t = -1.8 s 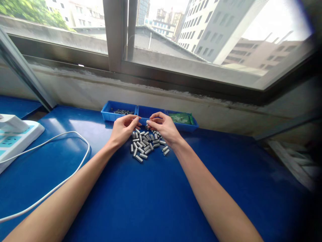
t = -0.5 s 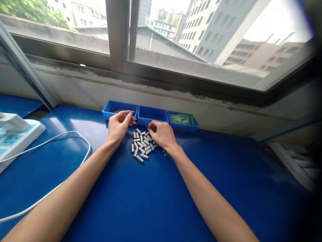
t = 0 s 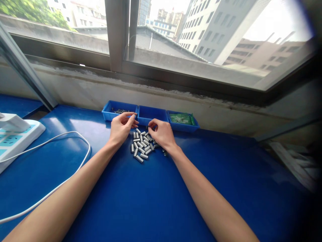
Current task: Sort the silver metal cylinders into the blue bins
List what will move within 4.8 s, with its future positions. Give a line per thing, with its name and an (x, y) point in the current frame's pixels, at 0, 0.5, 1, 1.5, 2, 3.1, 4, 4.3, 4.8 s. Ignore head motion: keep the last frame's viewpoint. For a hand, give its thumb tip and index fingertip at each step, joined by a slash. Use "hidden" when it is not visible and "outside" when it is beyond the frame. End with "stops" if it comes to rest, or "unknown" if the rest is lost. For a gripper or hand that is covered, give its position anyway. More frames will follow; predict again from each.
small silver metal cylinder: hidden (146, 121) (145, 121) (128, 110) hidden hidden hidden hidden hidden
small silver metal cylinder: hidden hidden hidden hidden hidden (147, 125) (129, 110) hidden hidden
left hand: (138, 114)/(137, 114) (145, 122)/(146, 120) (145, 122)/(144, 120) (131, 112)/(128, 109) (136, 117)/(138, 117) (149, 129)/(150, 121) (131, 113)/(127, 106) (139, 119)/(139, 116) (141, 124)/(144, 120)
right hand: (150, 128)/(148, 127) (148, 121)/(149, 119) (147, 120)/(147, 120) (148, 126)/(147, 126) (148, 127)/(147, 126) (148, 127)/(152, 125) (159, 133)/(156, 129) (158, 132)/(155, 130) (151, 128)/(151, 127)

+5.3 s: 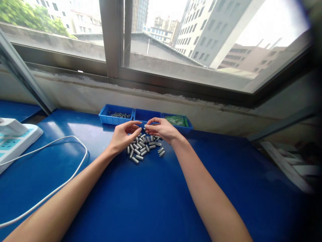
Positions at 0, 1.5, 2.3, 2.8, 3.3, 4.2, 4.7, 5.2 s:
small silver metal cylinder: hidden hidden (146, 127) (141, 127) (124, 117) hidden hidden hidden
left hand: (143, 130)/(143, 124) (132, 118)/(132, 119) (140, 125)/(140, 121) (144, 131)/(143, 127) (127, 116)/(124, 115) (130, 118)/(130, 117) (137, 123)/(138, 122) (143, 131)/(142, 128)
right hand: (144, 126)/(147, 125) (152, 132)/(149, 131) (146, 128)/(146, 125) (141, 126)/(146, 123) (148, 128)/(148, 126) (152, 133)/(146, 130) (143, 130)/(143, 124) (140, 128)/(151, 126)

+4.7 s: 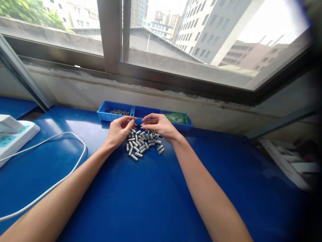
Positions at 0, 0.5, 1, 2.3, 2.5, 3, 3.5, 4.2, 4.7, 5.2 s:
small silver metal cylinder: (142, 125) (140, 126) (125, 113) hidden hidden hidden hidden hidden hidden hidden
small silver metal cylinder: hidden hidden hidden (144, 125) (143, 126) (140, 127) (131, 118) hidden hidden hidden
left hand: (136, 120)/(137, 119) (143, 128)/(142, 126) (128, 112)/(128, 116) (142, 124)/(141, 120) (145, 130)/(145, 123) (143, 130)/(141, 126) (138, 121)/(132, 119) (132, 114)/(131, 116) (138, 120)/(138, 120) (143, 128)/(140, 124)
right hand: (142, 127)/(143, 122) (140, 126)/(150, 123) (148, 126)/(150, 126) (144, 125)/(147, 124) (141, 127)/(146, 125) (143, 126)/(146, 125) (148, 130)/(146, 129) (146, 130)/(145, 130) (140, 122)/(142, 124) (138, 122)/(140, 122)

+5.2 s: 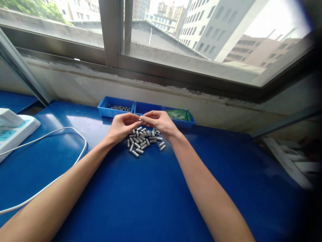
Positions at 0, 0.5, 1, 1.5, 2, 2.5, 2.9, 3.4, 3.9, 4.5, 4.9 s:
small silver metal cylinder: (140, 118) (126, 109) hidden hidden hidden hidden hidden hidden hidden hidden hidden
small silver metal cylinder: hidden hidden hidden hidden hidden (147, 125) (143, 119) (137, 116) (125, 109) hidden hidden
left hand: (145, 124)/(142, 120) (128, 109)/(125, 107) (132, 110)/(130, 111) (132, 110)/(131, 112) (132, 110)/(131, 113) (133, 110)/(132, 113) (144, 121)/(144, 118) (139, 116)/(137, 115) (127, 107)/(127, 109) (130, 109)/(128, 100) (134, 112)/(136, 111)
right hand: (140, 118)/(142, 118) (147, 124)/(146, 123) (149, 125)/(146, 125) (149, 126)/(146, 126) (149, 127)/(145, 125) (152, 127)/(147, 123) (144, 120)/(146, 116) (142, 116)/(144, 117) (148, 127)/(144, 126) (149, 126)/(145, 126) (142, 115)/(144, 119)

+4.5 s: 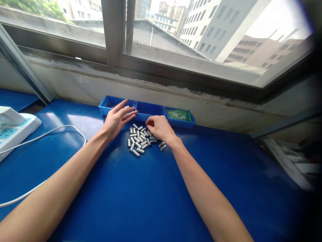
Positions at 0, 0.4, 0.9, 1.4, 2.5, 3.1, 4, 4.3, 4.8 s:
small silver metal cylinder: hidden (145, 115) (140, 117) (128, 107) hidden hidden hidden hidden hidden
small silver metal cylinder: hidden hidden hidden hidden hidden (144, 121) (140, 117) (131, 111) hidden
left hand: (131, 108)/(128, 100) (134, 111)/(136, 110) (144, 122)/(142, 117) (130, 107)/(127, 105) (132, 109)/(133, 111) (134, 111)/(135, 114) (143, 120)/(141, 117) (132, 109)/(130, 108) (126, 106)/(123, 104)
right hand: (150, 125)/(146, 126) (143, 114)/(145, 118) (139, 116)/(143, 118) (146, 121)/(147, 121) (153, 125)/(147, 124) (145, 123)/(142, 122) (139, 114)/(142, 115) (151, 118)/(148, 118) (149, 123)/(146, 124)

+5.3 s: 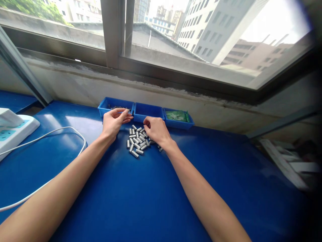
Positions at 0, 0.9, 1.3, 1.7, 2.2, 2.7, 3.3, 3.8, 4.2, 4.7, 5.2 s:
small silver metal cylinder: hidden (140, 118) (133, 113) (129, 109) hidden hidden hidden hidden hidden hidden hidden
left hand: (131, 110)/(129, 110) (142, 121)/(140, 117) (134, 113)/(132, 113) (130, 109)/(128, 105) (135, 113)/(137, 113) (137, 114)/(137, 115) (136, 114)/(137, 115) (137, 115)/(137, 115) (137, 115)/(138, 116) (140, 117)/(141, 117) (143, 124)/(142, 120)
right hand: (146, 125)/(143, 124) (138, 117)/(143, 119) (141, 123)/(140, 124) (147, 126)/(146, 124) (150, 126)/(145, 127) (149, 127)/(145, 128) (148, 126)/(144, 126) (149, 126)/(144, 126) (147, 123)/(143, 122) (143, 120)/(143, 117) (141, 121)/(145, 116)

